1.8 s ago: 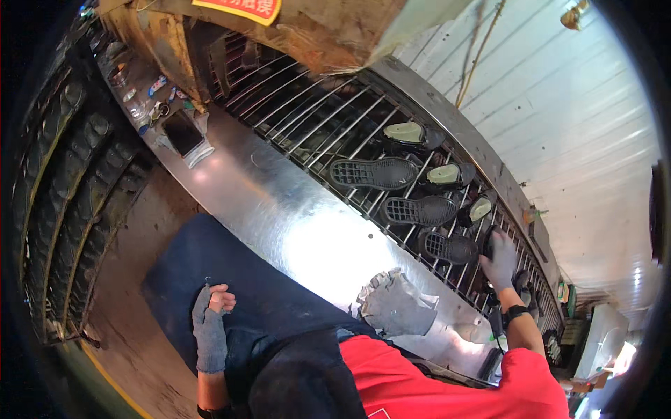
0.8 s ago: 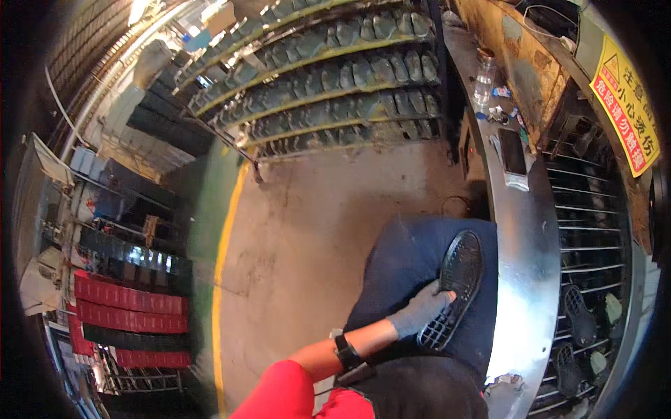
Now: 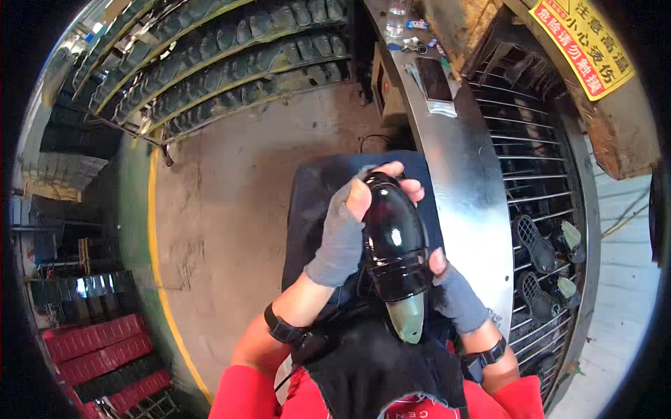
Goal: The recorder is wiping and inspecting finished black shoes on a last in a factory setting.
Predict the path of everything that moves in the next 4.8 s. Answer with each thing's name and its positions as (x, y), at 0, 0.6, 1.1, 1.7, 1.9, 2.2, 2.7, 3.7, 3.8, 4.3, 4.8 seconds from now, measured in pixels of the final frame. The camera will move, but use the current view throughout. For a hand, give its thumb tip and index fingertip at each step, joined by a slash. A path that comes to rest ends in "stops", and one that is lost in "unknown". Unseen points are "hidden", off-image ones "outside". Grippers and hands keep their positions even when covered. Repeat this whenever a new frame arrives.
black rubber sole: (384, 211) (378, 194) (378, 179) (386, 213) (360, 229) (336, 214) (399, 227) (387, 329) (388, 336) (391, 283) (414, 223)
glossy black shoe on a last: (396, 246) (419, 240) (396, 235) (390, 257) (378, 264) (354, 248) (435, 231) (424, 305) (422, 310) (409, 260) (394, 205)
left hand: (361, 177)/(392, 166) (364, 140)/(399, 132) (357, 150)/(407, 149) (399, 278)/(400, 198) (382, 284)/(380, 207) (331, 295)/(292, 192) (410, 206)/(413, 185) (402, 247)/(405, 272) (398, 247)/(401, 275) (381, 208)/(392, 236) (352, 167)/(385, 176)
right hand: (445, 250)/(405, 239) (456, 229)/(405, 238) (433, 229)/(398, 223) (420, 257)/(389, 255) (408, 260)/(388, 261) (437, 257)/(399, 257) (431, 265)/(430, 210) (410, 347)/(425, 280) (406, 348)/(420, 281) (414, 277)/(406, 235) (345, 349)/(358, 309)

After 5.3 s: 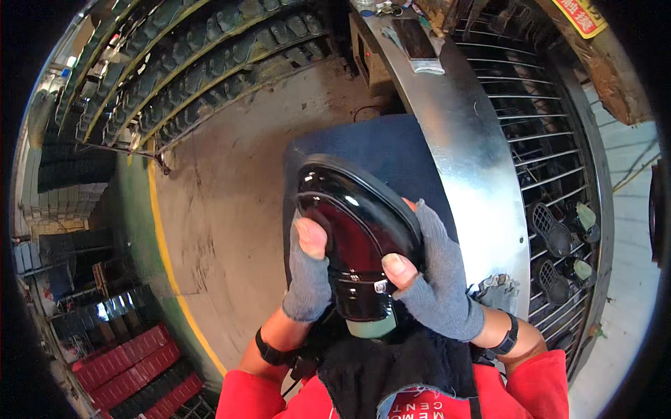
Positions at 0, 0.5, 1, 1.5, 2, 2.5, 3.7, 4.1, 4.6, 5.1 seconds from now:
black rubber sole: (372, 186) (365, 174) (370, 271) (449, 217) (548, 340) hidden hidden hidden hidden hidden
black rubber sole: (553, 284) (553, 284) (553, 284) (553, 284) (553, 284) (517, 259) (375, 218) (393, 221) (383, 236) (383, 236)
glossy black shoe on a last: (359, 241) (369, 243) (365, 244) (479, 219) (559, 339) (577, 345) hidden hidden hidden hidden
glossy black shoe on a last: (581, 271) (581, 271) (581, 271) (581, 271) (581, 271) (581, 271) (581, 271) (577, 306) (525, 239) (427, 244)
left hand: (289, 216)/(358, 193) (344, 243)/(340, 189) (346, 159)/(360, 137) (406, 182)/(414, 158) (374, 201)/(382, 199) (424, 219)/(430, 214) (377, 216)/(383, 223) (396, 230)/(401, 226) (421, 192)/(411, 153) (387, 164)/(385, 141)
right hand: (377, 266)/(402, 190) (388, 254)/(388, 183) (425, 253)/(393, 242) (497, 239)/(477, 227) (554, 341)/(563, 341) (521, 296)/(543, 263) (552, 309)/(549, 314) (584, 285)/(575, 283) (521, 276)/(516, 257) (464, 237)/(414, 241)

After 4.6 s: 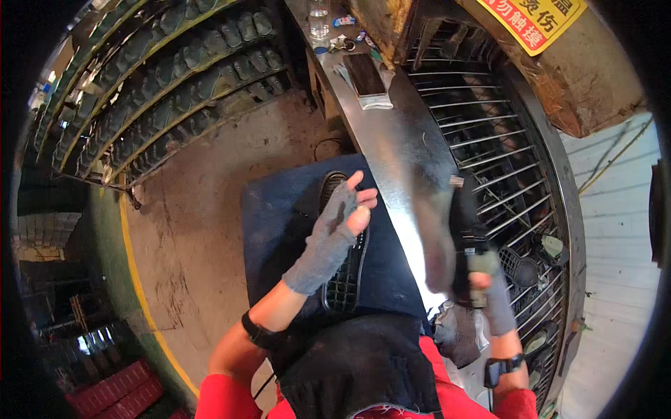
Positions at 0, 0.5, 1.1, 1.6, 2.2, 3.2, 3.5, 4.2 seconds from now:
black rubber sole: (344, 246) (344, 246) (302, 189) (308, 189) (315, 223) (348, 236) (342, 258) (351, 336)
glossy black shoe on a last: (467, 236) (359, 250) (337, 251) (335, 249) (307, 273) (355, 241) (342, 258) (294, 313)
left hand: (359, 206)/(352, 174) (329, 185)/(328, 165) (267, 162)/(319, 149) (273, 171)/(335, 159) (325, 292)/(308, 207) (323, 227)/(339, 215) (326, 267)/(331, 230) (314, 272)/(335, 295)
right hand: (479, 275)/(473, 258) (403, 241)/(362, 253) (384, 228)/(343, 238) (378, 227)/(343, 230) (363, 251)/(331, 257) (360, 280)/(364, 220) (350, 298)/(355, 233) (358, 367)/(360, 296)

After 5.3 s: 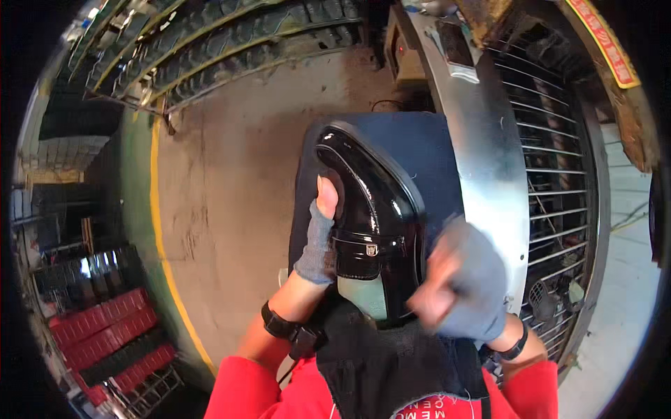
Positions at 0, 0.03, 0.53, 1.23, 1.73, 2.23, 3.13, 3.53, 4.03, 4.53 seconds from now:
black rubber sole: (409, 194) (410, 194) (423, 162) (396, 265) (390, 272) (553, 237) (556, 272) stops
black rubber sole: (542, 302) (542, 302) (542, 302) (542, 302) (542, 302) (542, 302) (418, 195) (408, 205) (416, 252) (406, 217)
glossy black shoe on a last: (372, 220) (372, 220) (416, 235) (427, 243) (426, 259) (558, 246) (566, 275) stops
glossy black shoe on a last: (574, 294) (574, 294) (574, 294) (574, 294) (574, 294) (574, 294) hidden hidden (441, 217) (453, 218)
left hand: (320, 173)/(373, 175) (319, 175)/(375, 176) (376, 224)/(393, 181) (417, 121)/(428, 140) (437, 197)/(431, 144) (387, 196)/(394, 193) (433, 197)/(433, 192) (413, 203)/(411, 195) (450, 170)/(445, 135) (427, 156)/(412, 124)
right hand: (388, 288)/(403, 257) (404, 269)/(423, 225) (431, 245)/(445, 155) (440, 218)/(400, 221) (456, 227)/(435, 239) (554, 258)/(563, 258) (542, 239)/(568, 217) (530, 236)/(555, 213) (480, 289)/(503, 219) (506, 238)/(454, 230)

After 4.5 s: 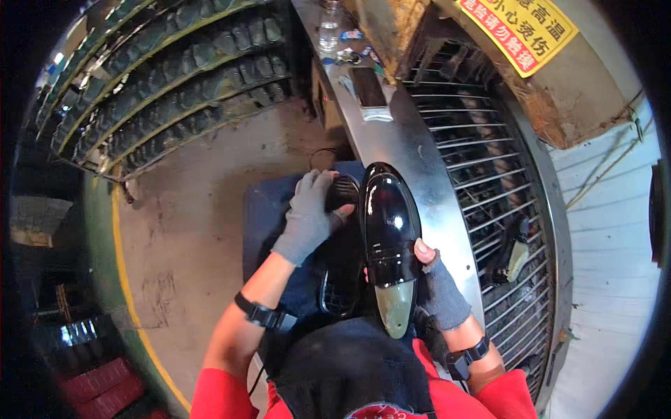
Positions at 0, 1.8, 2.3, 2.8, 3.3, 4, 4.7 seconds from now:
black rubber sole: (341, 246) (282, 224) (343, 230) (342, 248) (345, 321) (330, 294) (341, 221)
glossy black shoe on a last: (391, 239) (302, 277) (397, 237) (381, 255) (387, 324) (387, 290) (316, 245)
left hand: (346, 190)/(330, 166) (288, 312)/(248, 194) (359, 234)/(349, 193) (345, 256)/(338, 224) (330, 271)/(345, 284) (305, 232)/(332, 255) (258, 216)/(308, 211)
right hand: (424, 239)/(382, 246) (363, 275)/(340, 262) (389, 268)/(384, 215) (353, 288)/(358, 229) (377, 354)/(368, 281) (352, 302)/(345, 250) (307, 367)/(293, 325)

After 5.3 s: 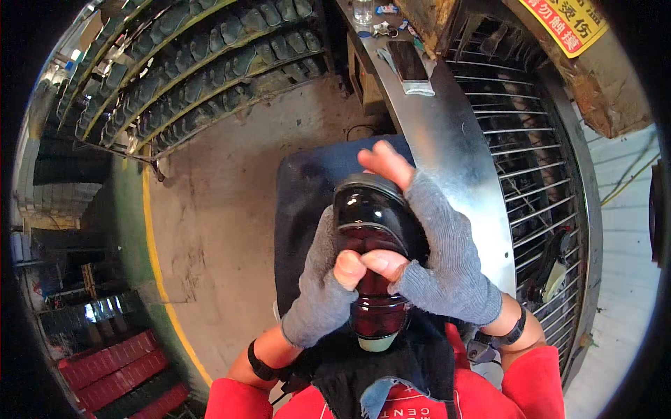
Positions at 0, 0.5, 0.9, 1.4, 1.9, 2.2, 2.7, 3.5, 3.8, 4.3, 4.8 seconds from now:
black rubber sole: (372, 181) (344, 220) (365, 293) (351, 191) (490, 195) (574, 305) hidden hidden hidden hidden hidden
glossy black shoe on a last: (377, 251) (383, 221) (388, 261) (372, 191) (505, 199) (583, 307) hidden hidden hidden hidden hidden
left hand: (334, 249)/(360, 210) (296, 180)/(342, 123) (357, 187)/(358, 160) (350, 206)/(347, 187) (364, 184)/(380, 191) (363, 207)/(372, 206) (370, 206)/(376, 209) (343, 200)/(343, 195) (279, 191)/(278, 191) (282, 192)/(282, 190) (278, 204)/(276, 192)
right hand: (374, 266)/(388, 165) (391, 222)/(362, 207) (416, 272)/(392, 260) (387, 204)/(373, 199) (520, 213)/(507, 208) (577, 310)/(586, 303) (554, 244)/(572, 228) (423, 150)/(437, 125) (417, 111)/(430, 81) (399, 70)/(407, 45) (369, 5)/outside

